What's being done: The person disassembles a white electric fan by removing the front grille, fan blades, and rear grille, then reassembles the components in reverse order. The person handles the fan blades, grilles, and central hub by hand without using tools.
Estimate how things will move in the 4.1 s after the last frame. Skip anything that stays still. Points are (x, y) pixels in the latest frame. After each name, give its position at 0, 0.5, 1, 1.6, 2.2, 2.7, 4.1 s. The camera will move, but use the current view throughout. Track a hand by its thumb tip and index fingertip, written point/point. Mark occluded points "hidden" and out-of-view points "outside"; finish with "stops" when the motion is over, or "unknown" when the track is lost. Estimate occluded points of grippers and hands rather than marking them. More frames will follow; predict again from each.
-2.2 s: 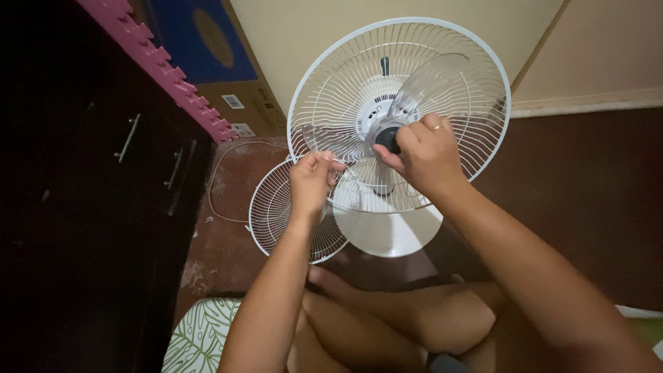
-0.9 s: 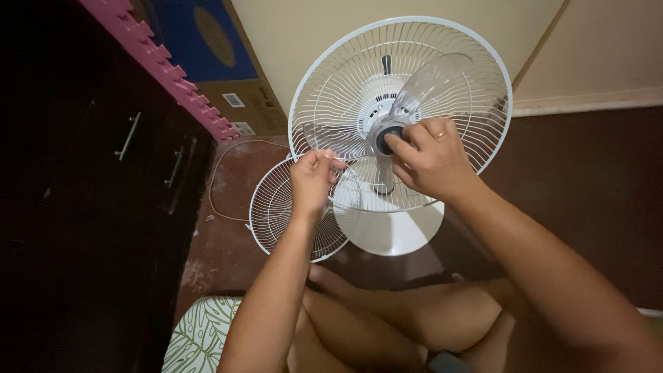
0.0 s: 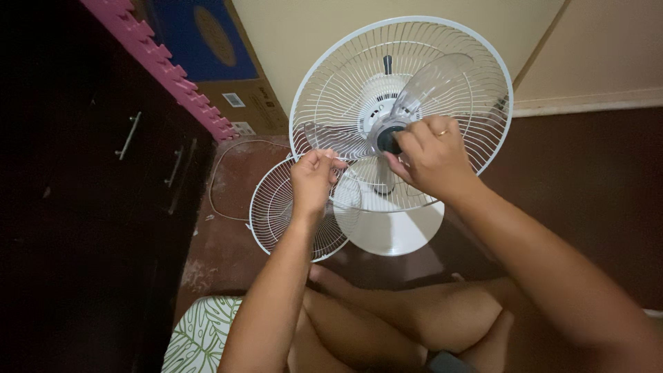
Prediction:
black round blade cap: (392, 140) (392, 140) (391, 139) (391, 139) (392, 140) (391, 141) (377, 176)
right hand: (389, 157)/(398, 138) (380, 158)/(407, 131) (384, 153)/(404, 139) (402, 162)/(389, 142) (381, 157)/(412, 137) (393, 155)/(399, 140) (376, 189)/(394, 178)

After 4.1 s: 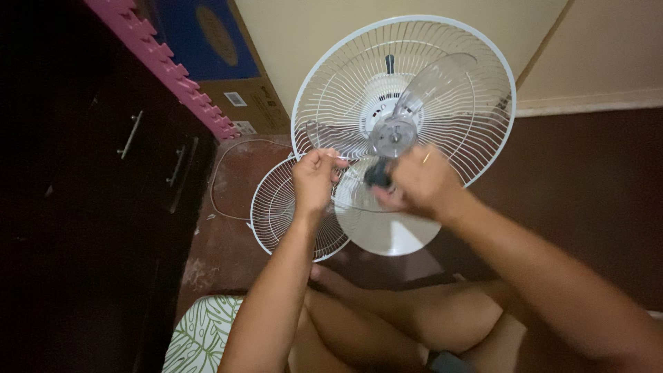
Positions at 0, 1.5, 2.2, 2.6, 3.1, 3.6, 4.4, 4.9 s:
black round blade cap: (379, 176) hidden (409, 225) stops
left hand: (333, 152)/(341, 152) (332, 153)/(341, 152) (332, 151)/(339, 153) (331, 154)/(340, 153) (333, 152)/(338, 152) (383, 162)/(375, 147) (396, 144)/(386, 126) (397, 149)/(390, 130)
right hand: (378, 190)/(396, 178) (405, 224)/(412, 223) (429, 201)/(427, 193) (508, 97)/(524, 80) (492, 92)/(496, 83) (495, 91)/(495, 87) stops

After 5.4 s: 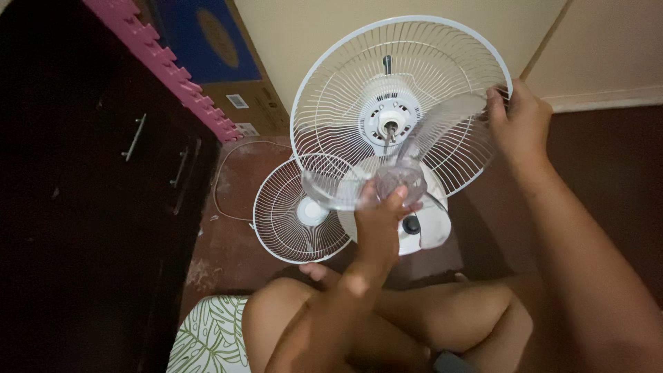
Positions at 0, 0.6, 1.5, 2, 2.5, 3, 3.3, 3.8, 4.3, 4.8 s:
clear plastic fan blades: (399, 183) (399, 190) (400, 185) (405, 182) (432, 170) (646, 114) (569, 173) (515, 227) (508, 230) (504, 228)
left hand: (402, 189)/(397, 168) (401, 193)/(397, 175) (389, 219)/(382, 187) (313, 187)/(297, 174) (324, 187)/(329, 180) stops
right hand: (493, 91)/(498, 88) (507, 104)/(528, 88) (443, 221)/(439, 218) (445, 221)/(441, 215) (469, 216)/(467, 208) (644, 182)/(631, 185) (581, 216)/(581, 215) (534, 256)/(527, 260) stops

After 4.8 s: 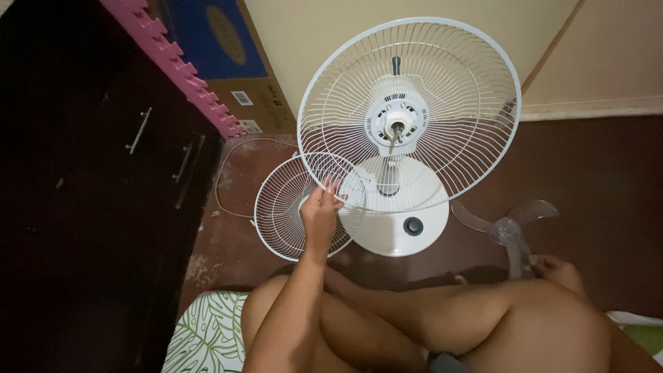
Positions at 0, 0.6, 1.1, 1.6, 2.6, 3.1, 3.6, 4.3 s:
left hand: (330, 187)/(332, 176) (329, 188)/(331, 178) (329, 186)/(330, 175) (367, 167)/(342, 146) (401, 143)/(384, 126) (402, 142)/(386, 126) (389, 143)/(404, 113) (397, 149)/(397, 113)
right hand: (534, 264)/(528, 266) (555, 158)/(559, 157) (478, 150)/(477, 151) stops

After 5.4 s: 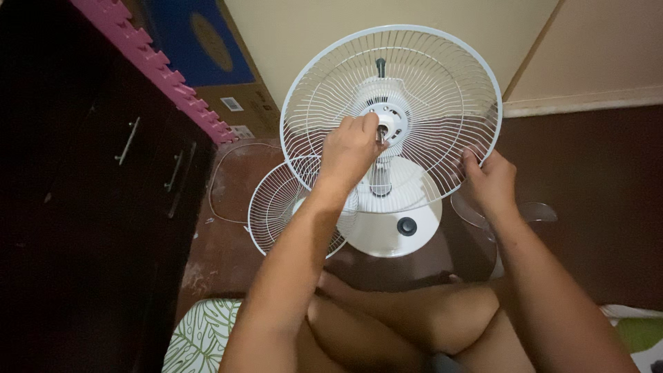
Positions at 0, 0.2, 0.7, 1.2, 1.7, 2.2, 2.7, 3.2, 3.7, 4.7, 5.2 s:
left hand: (386, 144)/(373, 129) (392, 143)/(370, 135) (379, 146)/(377, 125) (378, 141)/(386, 120) (385, 152)/(371, 132) (378, 145)/(388, 112) (384, 145)/(382, 114) (379, 141)/(376, 122) (378, 153)/(384, 114) (389, 148)/(373, 126) (379, 143)/(380, 119)

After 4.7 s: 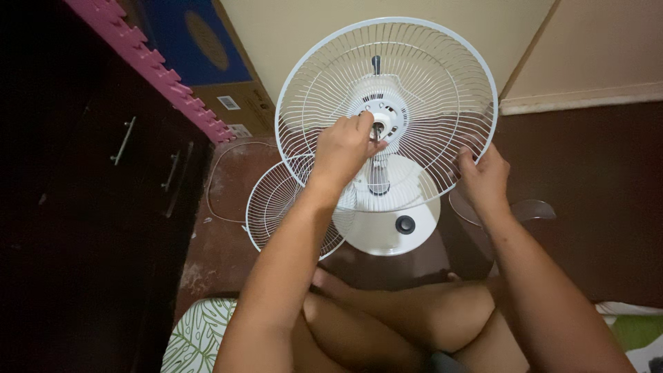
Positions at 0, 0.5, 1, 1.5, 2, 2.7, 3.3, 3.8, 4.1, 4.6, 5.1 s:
left hand: (386, 147)/(369, 124) (375, 142)/(376, 118) (377, 149)/(389, 106) (386, 151)/(367, 128) (371, 140)/(385, 114) (396, 142)/(365, 133) (383, 144)/(369, 129) (379, 151)/(380, 115) (380, 145)/(372, 126) (382, 150)/(387, 116) (387, 146)/(367, 131)

